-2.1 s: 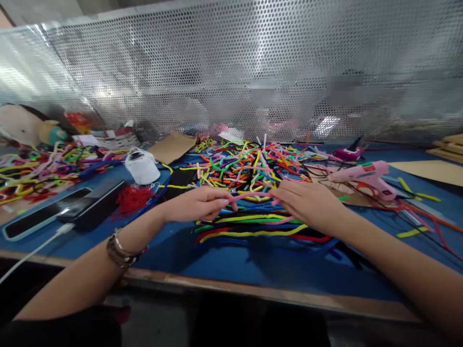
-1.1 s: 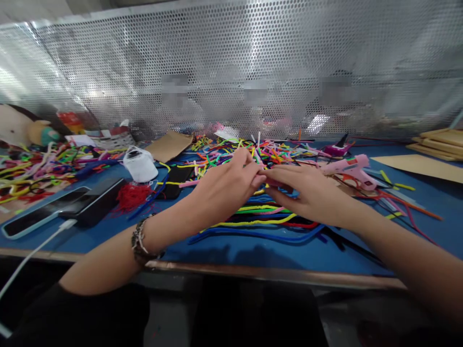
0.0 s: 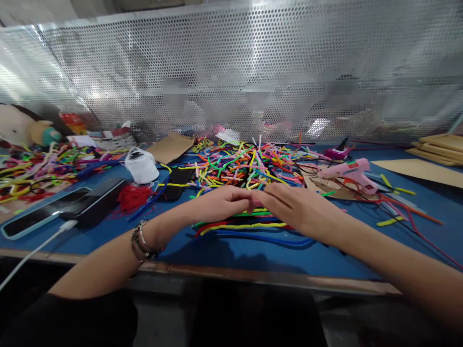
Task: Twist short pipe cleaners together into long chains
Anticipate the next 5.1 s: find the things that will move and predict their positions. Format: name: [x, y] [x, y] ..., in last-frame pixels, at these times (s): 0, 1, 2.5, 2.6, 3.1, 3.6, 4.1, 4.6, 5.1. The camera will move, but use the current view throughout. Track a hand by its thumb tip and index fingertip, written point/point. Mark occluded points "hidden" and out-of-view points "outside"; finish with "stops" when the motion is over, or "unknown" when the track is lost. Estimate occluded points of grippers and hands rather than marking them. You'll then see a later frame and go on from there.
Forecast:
pink pipe cleaner chain: hidden [201, 202] [193, 210] [191, 204] hidden hidden hidden hidden [192, 171]
left hand: [257, 205]/[253, 216] [267, 232]/[253, 242] [264, 228]/[247, 242] [263, 226]/[246, 240] [268, 236]/[253, 251] [264, 222]/[246, 233] [263, 223]/[253, 238] [264, 222]/[245, 238] [263, 216]/[255, 213]
right hand: [266, 204]/[255, 199] [271, 228]/[290, 249] [267, 229]/[282, 245] [268, 228]/[281, 244] [281, 234]/[278, 239] [275, 221]/[270, 231] [276, 226]/[275, 233] [273, 223]/[270, 225] [269, 209]/[283, 230]

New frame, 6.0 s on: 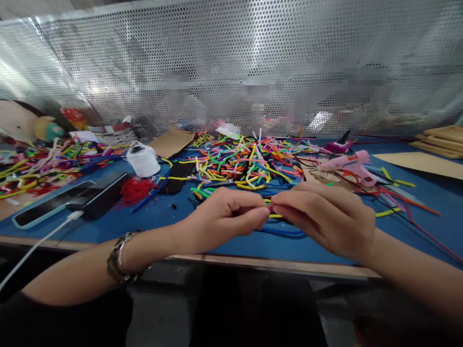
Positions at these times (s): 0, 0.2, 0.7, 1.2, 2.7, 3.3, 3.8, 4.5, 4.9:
pink pipe cleaner chain: [271, 206] [269, 209] [230, 196] [196, 186] [221, 245] hidden hidden [218, 249] [201, 176]
left hand: [265, 211]/[247, 231] [266, 213]/[245, 232] [263, 209]/[246, 223] [268, 244]/[259, 237] [270, 209]/[258, 231] [259, 216]/[248, 230] [261, 214]/[249, 234] [263, 214]/[251, 232] [257, 224]/[249, 227]
right hand: [282, 210]/[278, 210] [285, 210]/[273, 209] [278, 211]/[274, 218] [271, 223]/[295, 242] [279, 214]/[270, 213] [270, 212]/[278, 229] [271, 211]/[271, 216] [273, 214]/[267, 210] [270, 227]/[284, 254]

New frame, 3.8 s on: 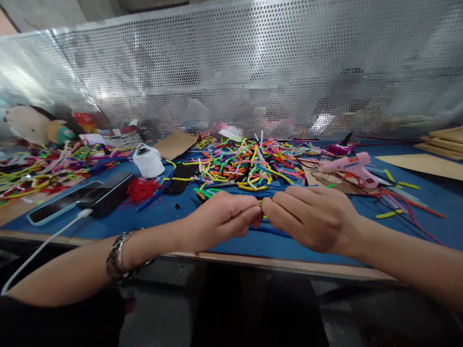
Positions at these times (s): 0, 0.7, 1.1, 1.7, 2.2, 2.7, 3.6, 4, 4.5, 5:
pink pipe cleaner chain: hidden [219, 243] [203, 176] [249, 183] [246, 172] [249, 191] hidden hidden hidden hidden
left hand: [259, 211]/[248, 230] [262, 211]/[251, 228] [256, 220]/[249, 224] [210, 178]/[210, 183] [204, 167]/[203, 165] [221, 216]/[223, 177] [248, 154]/[243, 154] [230, 164]/[232, 176] [229, 166]/[232, 171] [230, 169]/[233, 175]
right hand: [269, 208]/[270, 214] [271, 211]/[266, 208] [268, 223]/[281, 249] [293, 191]/[284, 199] [290, 170]/[283, 175] [282, 179]/[279, 186] [247, 158]/[243, 158] [251, 163]/[253, 160] [252, 157]/[257, 154] [256, 147]/[255, 150]

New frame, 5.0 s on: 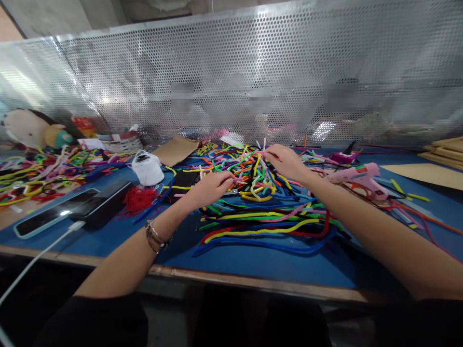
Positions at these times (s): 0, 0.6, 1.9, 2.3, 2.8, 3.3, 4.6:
pink pipe cleaner chain: [260, 153] [245, 185] [276, 197] [277, 200] [199, 177] [283, 218] hidden
left hand: [235, 180]/[237, 186] [245, 182]/[245, 196] [271, 203]/[262, 219] [277, 205]/[268, 225] [277, 212]/[269, 213] [285, 221]/[267, 239] [279, 202]/[261, 213]
right hand: [262, 156]/[260, 159] [260, 183]/[251, 184] [284, 201]/[276, 202] [292, 202]/[275, 199] [290, 209]/[295, 233] [303, 222]/[296, 227] [289, 205]/[292, 217]

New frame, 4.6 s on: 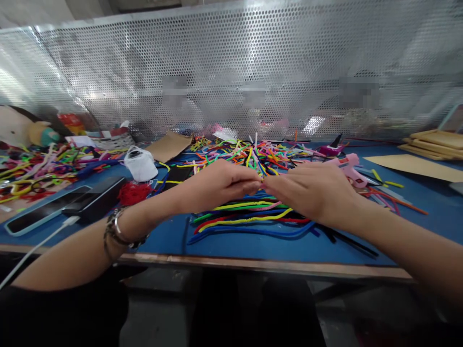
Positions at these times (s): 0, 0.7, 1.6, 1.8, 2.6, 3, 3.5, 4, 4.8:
pink pipe cleaner chain: hidden hidden [198, 206] [188, 210] [182, 212] [178, 152] [185, 205] [190, 181] [197, 146]
left hand: [261, 186]/[246, 198] [260, 178]/[250, 188] [261, 178]/[245, 191] [261, 183]/[245, 200] [258, 187]/[246, 203] [258, 196]/[255, 193] [258, 178]/[245, 193] [260, 178]/[245, 188] [254, 178]/[245, 183]
right hand: [270, 188]/[274, 200] [268, 175]/[268, 181] [270, 177]/[271, 188] [270, 178]/[274, 191] [270, 177]/[267, 183] [268, 195]/[284, 216] [267, 176]/[267, 185] [265, 181]/[270, 188] [262, 182]/[269, 194]

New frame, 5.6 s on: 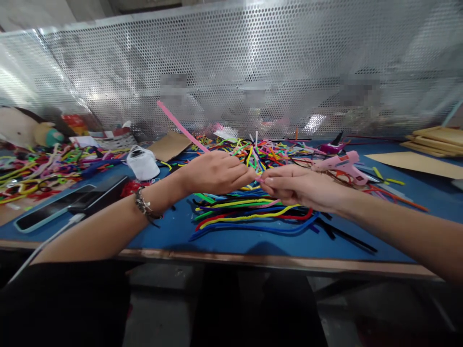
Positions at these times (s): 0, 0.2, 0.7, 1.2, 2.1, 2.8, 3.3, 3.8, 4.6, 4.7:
pink pipe cleaner chain: [195, 141] [198, 149] [240, 185] hidden hidden hidden hidden hidden hidden hidden
bundle of long multicolored pipe cleaner chains: [253, 211] [253, 211] [253, 211] [246, 209] [242, 199] [240, 135] [236, 146] [233, 139] [243, 143] [243, 143]
long yellow and black pipe cleaner strands: hidden hidden hidden hidden hidden hidden hidden hidden [349, 55] [339, 37]
left hand: [248, 177]/[242, 177] [239, 177]/[236, 177] [200, 179]/[199, 181] [221, 232]/[230, 184] [225, 207]/[230, 201] [204, 172]/[196, 157] [207, 177]/[202, 159] [210, 180]/[210, 166] [228, 201]/[233, 202] [228, 200]/[233, 202]
right hand: [262, 182]/[269, 193] [264, 186]/[274, 197] [289, 187]/[278, 190] [268, 216]/[255, 181] [265, 207]/[256, 201] [253, 139]/[253, 135] [247, 151]/[246, 147] [244, 141]/[245, 136] [302, 61]/[299, 62] [313, 46]/[308, 47]

